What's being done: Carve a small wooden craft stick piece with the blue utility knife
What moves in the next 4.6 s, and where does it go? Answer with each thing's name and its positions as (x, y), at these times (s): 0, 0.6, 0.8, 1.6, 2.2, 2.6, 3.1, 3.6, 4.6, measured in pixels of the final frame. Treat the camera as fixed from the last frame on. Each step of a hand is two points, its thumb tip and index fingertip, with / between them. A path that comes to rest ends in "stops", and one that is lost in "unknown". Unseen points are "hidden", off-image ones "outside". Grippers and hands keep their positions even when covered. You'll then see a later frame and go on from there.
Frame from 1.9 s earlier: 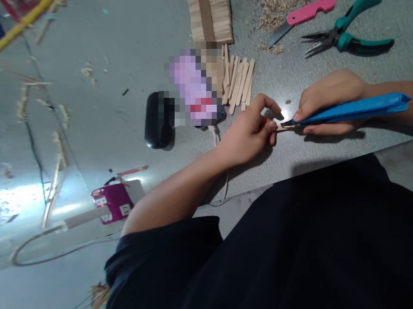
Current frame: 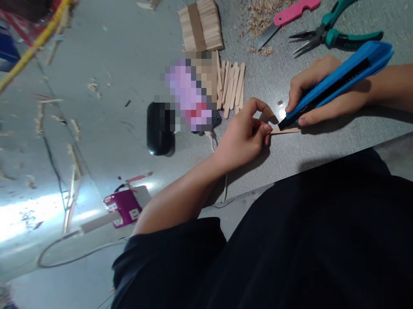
blue utility knife: (337, 84) (333, 79) (332, 79) (331, 75) (336, 75) (336, 90) (335, 99) (336, 95) (340, 91)
right hand: (298, 123)/(291, 116) (292, 123)/(284, 112) (292, 122)/(283, 113) (277, 123)/(285, 109) (281, 113)/(287, 106) (286, 129)/(281, 117) (288, 138)/(281, 127) (293, 131)/(288, 123) (297, 129)/(293, 121)

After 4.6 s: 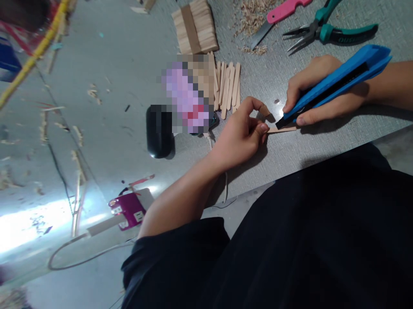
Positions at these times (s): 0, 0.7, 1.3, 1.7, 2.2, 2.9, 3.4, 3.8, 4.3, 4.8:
blue utility knife: (335, 86) (339, 78) (331, 91) (335, 106) (335, 103) (340, 108) (339, 104) (336, 77) (330, 61) (329, 51)
small notched wooden craft stick: (281, 130) (282, 129) (281, 129) (281, 130) (282, 130) (284, 131) (282, 130) (281, 126) (281, 123) (282, 121)
left hand: (271, 128)/(269, 119) (270, 127)/(270, 117) (271, 127)/(271, 117) (273, 127)/(272, 117) (275, 130)/(270, 118) (276, 131)/(271, 119) (277, 126)/(268, 119) (272, 119)/(262, 114) (270, 117)/(258, 112) (271, 120)/(257, 114)
right hand: (293, 127)/(289, 118) (290, 119)/(284, 109) (289, 127)/(282, 116) (294, 134)/(283, 127) (290, 132)/(283, 126) (293, 136)/(289, 129) (292, 131)/(287, 125) (284, 116)/(281, 110) (274, 106)/(280, 99) (270, 105)/(284, 92)

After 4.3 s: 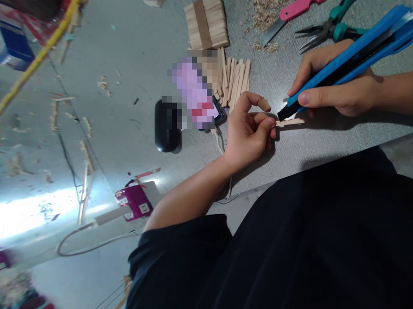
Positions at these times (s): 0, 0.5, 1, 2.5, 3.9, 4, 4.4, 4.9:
blue utility knife: (347, 62) (347, 52) (341, 50) (345, 55) (343, 89) (343, 83) (340, 63) (347, 58)
small notched wooden craft stick: (289, 123) (291, 121) (285, 113) (288, 117) (286, 118) (286, 118) (284, 119) (282, 115)
left hand: (279, 116)/(266, 110) (279, 119)/(265, 112) (274, 112)/(261, 108) (276, 115)/(266, 106) (277, 114)/(264, 107) (275, 113)/(264, 107) (271, 113)/(260, 109) (269, 110)/(258, 105)
right hand: (286, 105)/(292, 98) (283, 104)/(296, 91) (282, 82)/(299, 79) (290, 99)/(290, 89) (295, 126)/(284, 113) (291, 119)/(281, 107) (281, 106)/(282, 99) (289, 99)/(287, 89)

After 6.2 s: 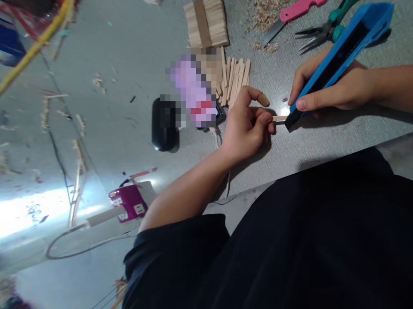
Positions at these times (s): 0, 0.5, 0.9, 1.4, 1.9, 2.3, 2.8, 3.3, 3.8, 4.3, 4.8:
blue utility knife: (339, 60) (341, 66) (339, 72) (335, 64) (335, 59) (326, 53) (336, 59) (338, 78) (337, 64) (339, 59) (338, 62)
small notched wooden craft stick: (285, 118) (287, 122) (289, 126) (289, 127) (289, 128) (290, 126) (289, 127) (289, 128) (289, 125) stops
left hand: (275, 115)/(268, 107) (278, 118)/(270, 107) (280, 122)/(271, 109) (281, 124)/(273, 113) (283, 123)/(274, 112) (285, 121)/(275, 110) (284, 122)/(275, 109) (282, 124)/(277, 114) (281, 121)/(275, 112) (284, 119)/(276, 111) (283, 117)/(276, 110)
right hand: (289, 110)/(289, 104) (292, 109)/(285, 99) (295, 118)/(281, 106) (294, 111)/(282, 105) (291, 104)/(283, 101) (290, 104)/(289, 103) (289, 105)/(282, 101) (293, 117)/(286, 113) (285, 106)/(284, 101) (285, 106)/(291, 102) (284, 104)/(288, 99)

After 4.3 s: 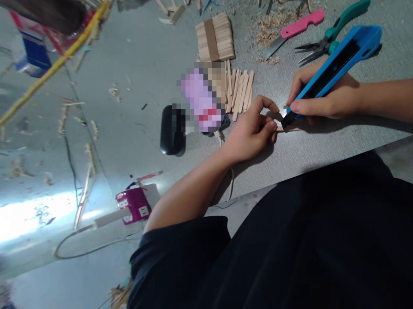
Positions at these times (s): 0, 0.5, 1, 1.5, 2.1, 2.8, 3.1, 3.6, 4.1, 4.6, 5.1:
blue utility knife: (333, 70) (332, 73) (342, 71) (337, 75) (340, 72) (339, 97) (338, 103) (334, 129) (338, 121) (340, 114) (339, 114)
right hand: (285, 113)/(291, 109) (283, 111)/(288, 106) (290, 111)/(295, 108) (289, 112)/(293, 108) (293, 109)/(296, 108) (294, 123)/(287, 117) (293, 129)/(286, 120) (291, 133)/(305, 131) (298, 136)/(291, 134) (299, 134)/(295, 132) (298, 132)/(292, 127)

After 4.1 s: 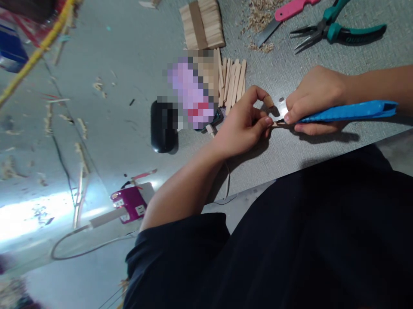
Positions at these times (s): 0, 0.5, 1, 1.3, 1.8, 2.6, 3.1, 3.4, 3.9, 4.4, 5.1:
blue utility knife: (338, 113) (340, 106) (339, 106) (338, 87) (333, 62) (341, 81) (341, 109) (340, 112) (341, 109) (335, 72) (331, 43)
small notched wooden craft stick: (284, 125) (285, 126) (282, 125) (283, 127) (284, 124) (284, 125) (283, 124) (283, 123) (284, 121) (281, 120) (282, 115)
left hand: (280, 121)/(270, 111) (280, 122)/(270, 110) (277, 121)/(268, 109) (279, 122)/(267, 108) (277, 119)/(265, 108) (279, 123)/(268, 110) (276, 121)/(270, 109) (277, 121)/(269, 110) (279, 117)/(266, 106) (275, 113)/(259, 108) (268, 107)/(252, 109)
right hand: (295, 131)/(288, 128) (296, 129)/(292, 126) (294, 126)/(288, 121) (289, 117)/(288, 112) (276, 107)/(286, 97) (290, 117)/(285, 111) (291, 133)/(287, 122) (291, 134)/(287, 123) (286, 132)/(287, 125) (281, 108)/(285, 103) (271, 85)/(288, 80)

